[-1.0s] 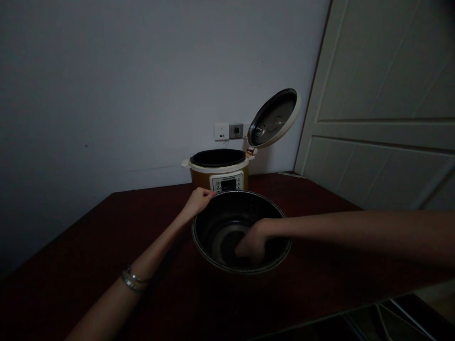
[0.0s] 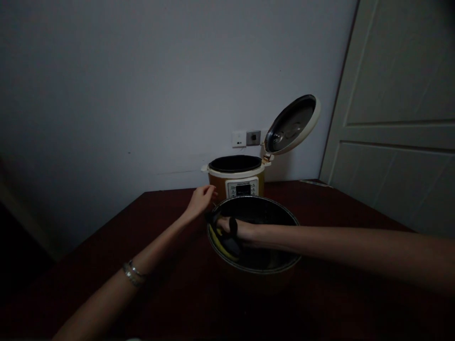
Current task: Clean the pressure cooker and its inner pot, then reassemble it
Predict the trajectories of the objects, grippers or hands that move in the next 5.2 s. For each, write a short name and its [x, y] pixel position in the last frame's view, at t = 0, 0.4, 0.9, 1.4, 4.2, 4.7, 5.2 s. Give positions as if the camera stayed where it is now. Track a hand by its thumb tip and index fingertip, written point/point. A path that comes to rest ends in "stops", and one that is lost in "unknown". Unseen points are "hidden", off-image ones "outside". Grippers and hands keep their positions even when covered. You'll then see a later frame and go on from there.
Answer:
yellow cleaning cloth with black trim: [223, 242] [224, 240] [286, 207] [233, 201] hidden hidden [260, 202]
left hand: [215, 189]/[218, 192] [220, 267]/[216, 225] [229, 271]/[222, 218] [226, 211]/[230, 203] unknown
right hand: [212, 228]/[211, 231] [212, 225]/[209, 233] [291, 251]/[289, 255] [244, 221]/[246, 221] unknown

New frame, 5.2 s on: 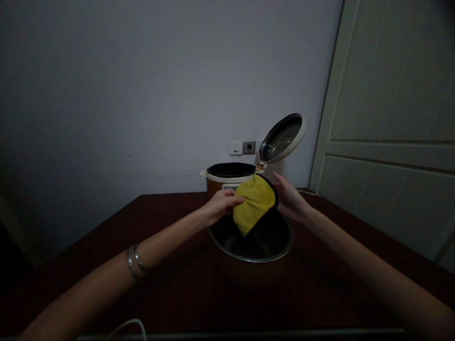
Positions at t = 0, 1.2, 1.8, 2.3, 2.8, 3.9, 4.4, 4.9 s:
yellow cleaning cloth with black trim: [254, 204] [240, 245] [238, 255] [231, 264] [283, 261] [281, 258] [290, 219] [288, 211]
left hand: [247, 201]/[245, 198] [235, 198]/[234, 202] [227, 203]/[233, 200] [230, 203]/[237, 202] [230, 204]/[237, 202] [225, 269]/[245, 261] [225, 271]/[247, 258] [234, 268]/[244, 267]
right hand: [268, 176]/[251, 186] [247, 242]/[249, 240] [253, 262]/[224, 254] [250, 276]/[222, 264] [312, 269]/[277, 261] [300, 283]/[272, 258] [317, 228]/[285, 217] [311, 219]/[283, 207]

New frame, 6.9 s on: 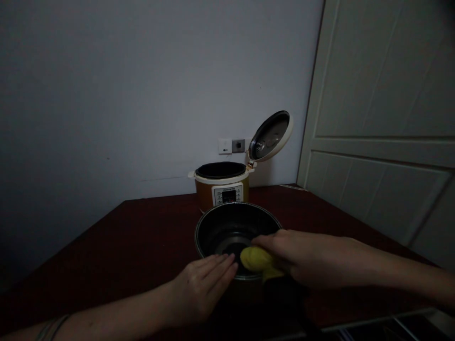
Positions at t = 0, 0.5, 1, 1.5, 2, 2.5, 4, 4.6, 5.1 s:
yellow cleaning cloth with black trim: hidden [250, 205] [218, 195] [228, 205] [215, 210] [201, 237] [249, 281] [257, 209] [233, 200]
left hand: [220, 288]/[237, 270] [243, 216]/[247, 187] [211, 201]/[221, 187] [219, 212]/[236, 199] [208, 218]/[224, 204] [192, 249]/[213, 228] [228, 304]/[261, 262] [246, 226]/[254, 188] [214, 202]/[218, 209]

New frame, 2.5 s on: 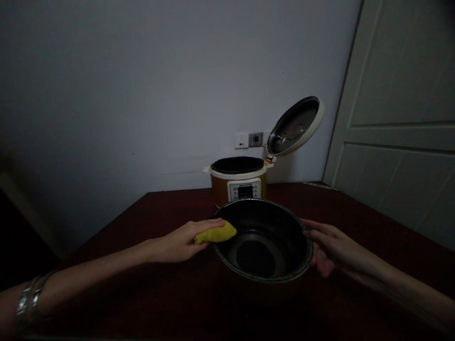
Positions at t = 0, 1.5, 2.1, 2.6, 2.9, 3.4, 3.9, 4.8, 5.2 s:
yellow cleaning cloth with black trim: [216, 232] [267, 284] [278, 208] [249, 196] [263, 205] [290, 247] [327, 240] [337, 243] [329, 246]
left hand: [207, 243]/[228, 224] [244, 305]/[282, 266] [265, 225]/[275, 184] [229, 197]/[233, 204] [229, 203]/[236, 203] [229, 203]/[234, 203] [229, 202]/[236, 193] [314, 303]/[281, 275] [312, 276]/[292, 270]
right hand: [301, 233]/[296, 221] [302, 230]/[296, 221] [277, 213]/[273, 198] [266, 204]/[246, 193] [284, 210]/[257, 203] [312, 263]/[280, 234] [328, 244]/[321, 223] [334, 239]/[332, 235] [326, 242]/[322, 238]

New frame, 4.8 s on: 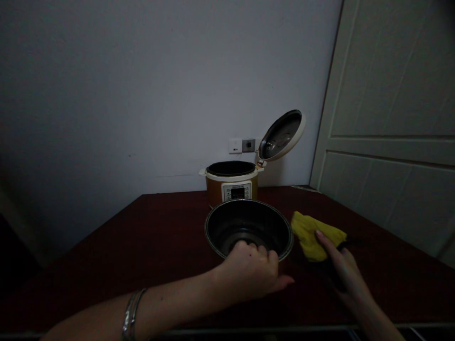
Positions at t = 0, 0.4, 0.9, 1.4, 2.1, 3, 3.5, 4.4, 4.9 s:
gold inner pot with black interior: [249, 239] [249, 241] [245, 240] [236, 236] [242, 243] [252, 247] [253, 250] [246, 250] [255, 242]
yellow cleaning cloth with black trim: [316, 237] [309, 239] [301, 233] [271, 197] [243, 182] [247, 189] [239, 222] [237, 192] [229, 255]
left hand: [292, 284]/[266, 263] [292, 262]/[276, 259] [285, 256]/[272, 255] [214, 211]/[213, 229] [206, 222]/[217, 229] [213, 237]/[222, 250] [216, 240]/[225, 248] [202, 249]/[213, 261] [207, 248]/[217, 258]
right hand: [312, 232]/[313, 231] [306, 235]/[304, 233] [297, 229]/[298, 223] [271, 193]/[268, 191] [240, 192]/[231, 181] [272, 200]/[236, 188] [246, 260]/[224, 235] [241, 198]/[228, 193] [245, 282]/[216, 271]

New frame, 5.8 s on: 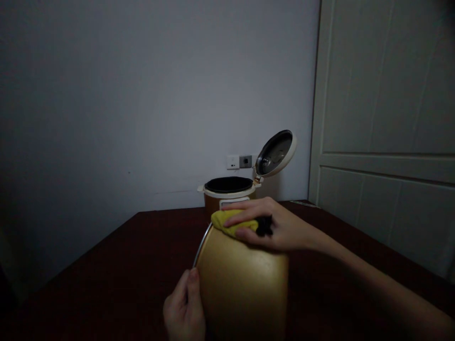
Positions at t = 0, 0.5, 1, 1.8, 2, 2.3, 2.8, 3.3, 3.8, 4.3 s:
gold inner pot with black interior: [242, 278] [244, 268] [254, 286] [257, 253] [255, 247] [248, 236] [265, 288] [253, 280] [258, 281] [264, 283]
yellow cleaning cloth with black trim: [236, 224] [245, 202] [250, 235] [262, 315] [261, 327] [234, 309] [232, 220] [246, 199] [260, 192] [266, 201]
left hand: [199, 271]/[202, 277] [203, 266]/[211, 280] [212, 254]/[222, 258] [211, 219]/[222, 222] [202, 217]/[213, 217] [188, 214]/[203, 217] [221, 258]/[232, 264] [207, 274]/[214, 269] unknown
right hand: [239, 238]/[224, 229] [243, 204]/[235, 201] unknown

